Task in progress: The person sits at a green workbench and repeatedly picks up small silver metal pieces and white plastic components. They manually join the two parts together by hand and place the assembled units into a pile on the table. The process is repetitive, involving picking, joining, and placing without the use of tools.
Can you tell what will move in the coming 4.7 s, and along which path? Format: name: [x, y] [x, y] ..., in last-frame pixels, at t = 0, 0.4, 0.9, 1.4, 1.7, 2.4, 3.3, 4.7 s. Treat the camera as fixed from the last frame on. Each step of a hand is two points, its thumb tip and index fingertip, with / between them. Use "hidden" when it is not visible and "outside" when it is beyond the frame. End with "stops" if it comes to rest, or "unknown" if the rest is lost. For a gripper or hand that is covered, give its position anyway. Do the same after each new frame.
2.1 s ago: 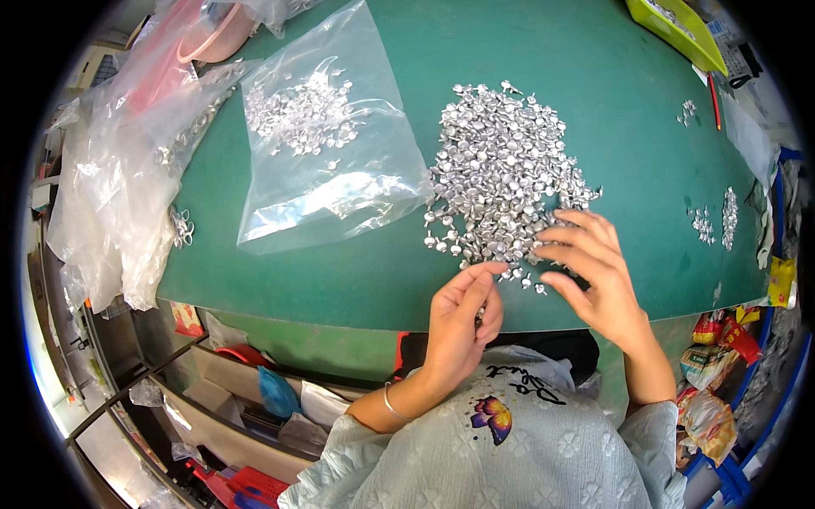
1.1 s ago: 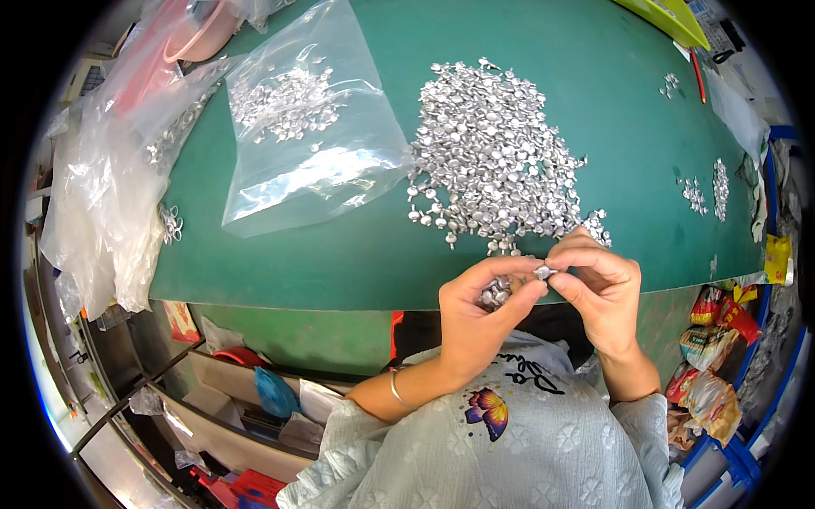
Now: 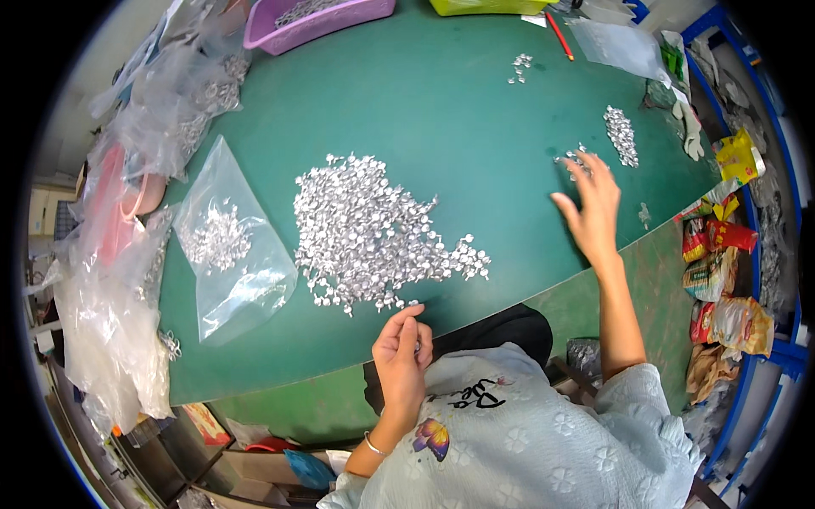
large pile of silver pieces: [365, 233] [365, 233] [365, 233] [354, 222] [356, 216] [352, 205] stops
small cluster of silver pieces: [574, 159] [591, 142] [609, 123] hidden hidden hidden hidden hidden
small silver metal piece: hidden hidden hidden hidden hidden hidden [340, 191] [409, 316]
left hand: [410, 318]/[422, 307] [399, 310]/[410, 301] [405, 311]/[411, 317] [418, 281]/[405, 283] [417, 251]/[408, 245] [325, 270]/[327, 263] [277, 298]/[277, 288] [397, 326]/[392, 310]
right hand: [560, 192]/[568, 164] [575, 154]/[580, 148] [499, 265]/[493, 205] [415, 265]/[398, 213] [406, 214]/[390, 170] [379, 240]/[363, 230] [341, 202]/[333, 186] [399, 330]/[395, 297]

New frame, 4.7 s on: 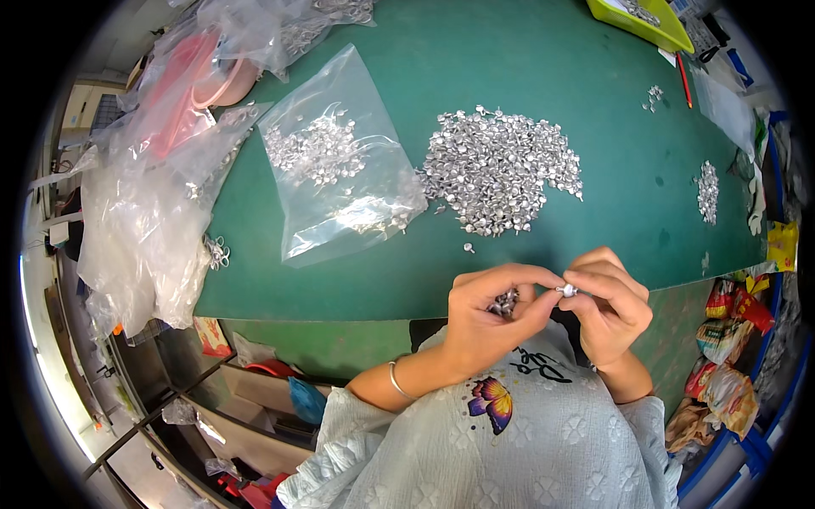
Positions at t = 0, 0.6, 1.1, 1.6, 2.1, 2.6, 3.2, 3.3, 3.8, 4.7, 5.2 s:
clear plastic bag of silver pieces: [340, 168] [340, 168] [340, 168] [340, 168] [340, 168] [340, 168] [340, 168] [340, 168] [338, 162] [291, 172] [315, 181]
handful of silver pieces: [503, 303] [470, 298] [461, 275] [452, 269] [479, 291] [485, 295] [466, 265] [461, 262] [388, 262] [268, 264] [374, 302]
small silver metal piece: [568, 290] [492, 284] hidden hidden hidden hidden hidden hidden hidden hidden hidden
small silver metal piece: hidden hidden hidden [496, 242] [532, 266] [539, 271] [557, 26] hidden hidden hidden hidden
left hand: [548, 295]/[554, 280] [484, 273]/[484, 279] [468, 242]/[479, 269] [494, 258]/[486, 232] [524, 280]/[525, 252] [532, 285]/[534, 257] [495, 249]/[495, 231] [489, 244]/[489, 227] [417, 210]/[411, 205] [277, 229]/[277, 226] [402, 269]/[383, 262]
right hand: [551, 300]/[567, 271] [516, 234]/[520, 229] [444, 164]/[438, 159] [501, 235]/[496, 227] [534, 273]/[537, 257] [541, 277]/[545, 262] [563, 39]/[554, 33] outside [449, 233]/[435, 205] [435, 173]/[426, 164] [457, 218]/[458, 214]

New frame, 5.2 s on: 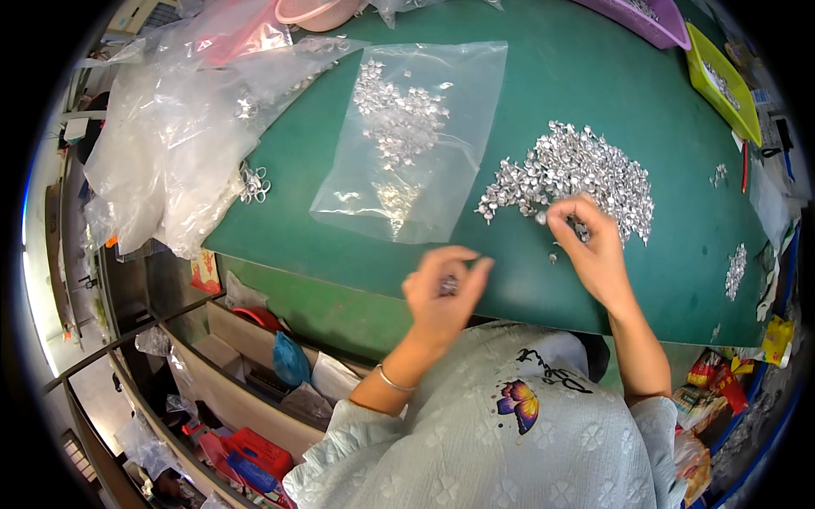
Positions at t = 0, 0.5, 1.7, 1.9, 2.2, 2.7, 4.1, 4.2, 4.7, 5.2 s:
handful of silver pieces: [447, 286] [524, 309] [514, 277] [513, 273] hidden hidden [545, 322] [546, 322] [534, 296] [542, 271]
small silver metal piece: [542, 218] [574, 295] hidden hidden hidden hidden hidden hidden hidden hidden
small silver metal piece: hidden hidden hidden hidden hidden hidden [616, 311] [617, 311] [653, 255] [723, 275]
left hand: [485, 260]/[471, 248] [569, 305]/[576, 280] [529, 241]/[522, 213] [530, 252]/[527, 228] [487, 231]/[475, 212] [495, 236]/[485, 219] [585, 319]/[592, 297] [587, 319]/[594, 297] [564, 293]/[568, 275] [566, 262]/[568, 240]
right hand: [551, 226]/[553, 223] [583, 301]/[588, 292] [657, 242]/[663, 233] [579, 227]/[582, 217] [549, 198]/[551, 185] [542, 198]/[543, 189] [601, 313]/[609, 303] [602, 314]/[610, 303] [656, 261]/[655, 259] [717, 275]/[723, 272]

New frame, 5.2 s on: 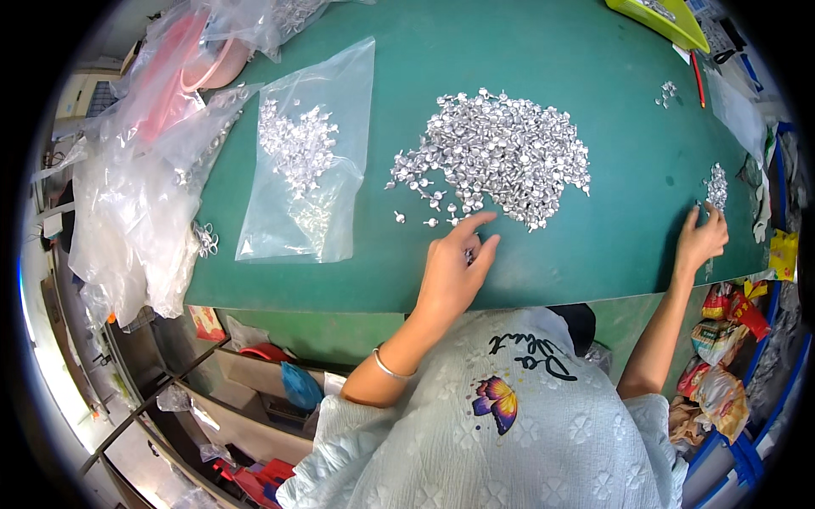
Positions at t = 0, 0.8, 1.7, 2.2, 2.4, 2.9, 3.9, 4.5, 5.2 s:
handful of silver pieces: [469, 256] hidden [486, 280] [487, 289] [488, 277] [480, 274] [503, 288] [503, 298] [478, 274]
small silver metal piece: hidden hidden [541, 252] [545, 259] [547, 247] [692, 208] [688, 208] [688, 208] hidden
small silver metal piece: hidden hidden hidden hidden hidden hidden [554, 262] [563, 276] [693, 204]
left hand: [492, 239]/[490, 216] [474, 237]/[476, 229] [526, 263]/[530, 243] [529, 266]/[531, 250] [525, 258]/[527, 240] [509, 258]/[513, 247] [543, 273]/[547, 251] [546, 283]/[555, 262] [481, 244]/[490, 224]
right hand: [695, 206]/[701, 200] [525, 273]/[516, 255] [546, 255]/[545, 247] [548, 266]/[553, 252] [563, 243]/[566, 235] [692, 213]/[697, 212] [554, 265]/[563, 258] [564, 283]/[574, 272] [685, 206]/[697, 206]

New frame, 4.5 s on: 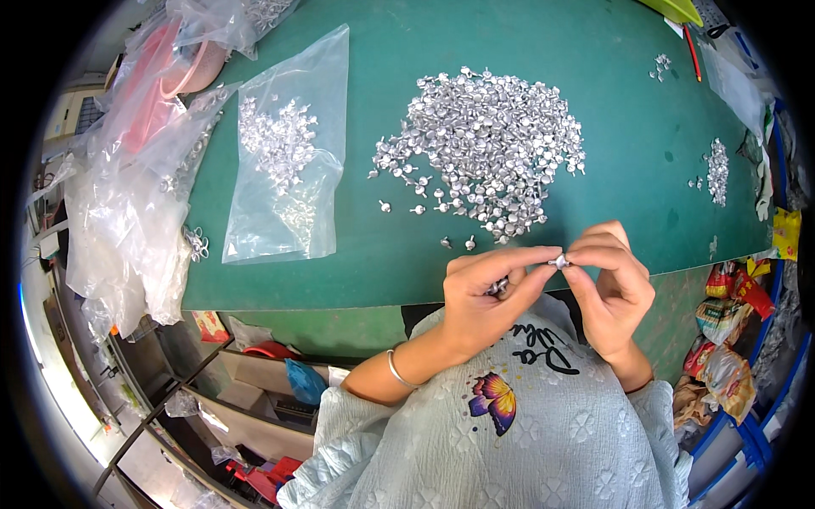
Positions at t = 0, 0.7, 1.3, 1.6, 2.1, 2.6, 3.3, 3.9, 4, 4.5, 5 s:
handful of silver pieces: [497, 286] [470, 262] [483, 268] [487, 267] [485, 266] [497, 254] [502, 257] [504, 262] [503, 263] [498, 279] [498, 285]
small silver metal piece: [560, 261] [695, 181] hidden hidden hidden hidden hidden hidden hidden hidden hidden
small silver metal piece: hidden hidden [581, 163] [581, 163] [581, 162] [545, 240] [552, 248] [558, 263] [558, 265] [561, 270] [564, 274]
left hand: [542, 268]/[551, 246] [471, 229]/[481, 208] [492, 235]/[510, 224] [495, 236]/[512, 226] [493, 235]/[510, 226] [538, 249]/[540, 230] [541, 252]/[542, 233] [543, 263]/[546, 252] [543, 264]/[546, 255] [543, 276]/[545, 263] [544, 283]/[547, 263]
right hand: [561, 268]/[572, 256] [687, 183]/[699, 183] [584, 174]/[590, 168] [585, 171]/[591, 164] [584, 170]/[588, 164] [553, 241]/[558, 232] [554, 258]/[557, 239] [564, 268]/[568, 252] [564, 271]/[569, 256] [574, 274]/[575, 255] [564, 282]/[572, 266]

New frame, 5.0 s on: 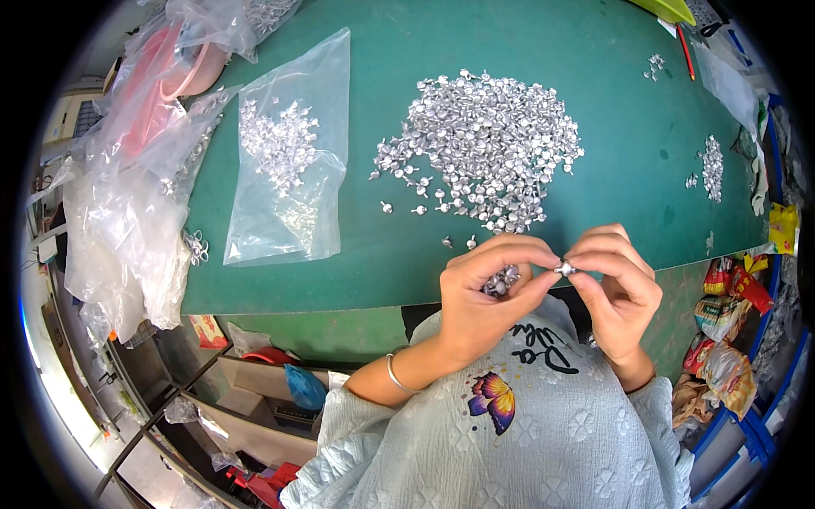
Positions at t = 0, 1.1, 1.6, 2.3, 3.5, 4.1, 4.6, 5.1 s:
handful of silver pieces: [500, 281] hidden [497, 278] [429, 270] [445, 275] [485, 290] [490, 296] [496, 299]
small silver metal piece: hidden [540, 215] [550, 258] [656, 186] hidden hidden hidden hidden
small silver metal piece: hidden hidden hidden hidden [526, 217] [540, 270] [549, 282] [555, 286]
left hand: [546, 278]/[548, 259] [507, 271]/[513, 269] [536, 271]/[540, 253] [456, 244]/[459, 232] [474, 251]/[477, 241] [533, 285]/[535, 259] [542, 295]/[543, 267] [547, 297]/[549, 271]
right hand: [565, 277]/[573, 261] [547, 228]/[553, 213] [555, 265]/[564, 255] [659, 191]/[663, 193] [532, 222]/[539, 217] [546, 282]/[552, 267] [553, 289]/[558, 275] [558, 290]/[566, 278]

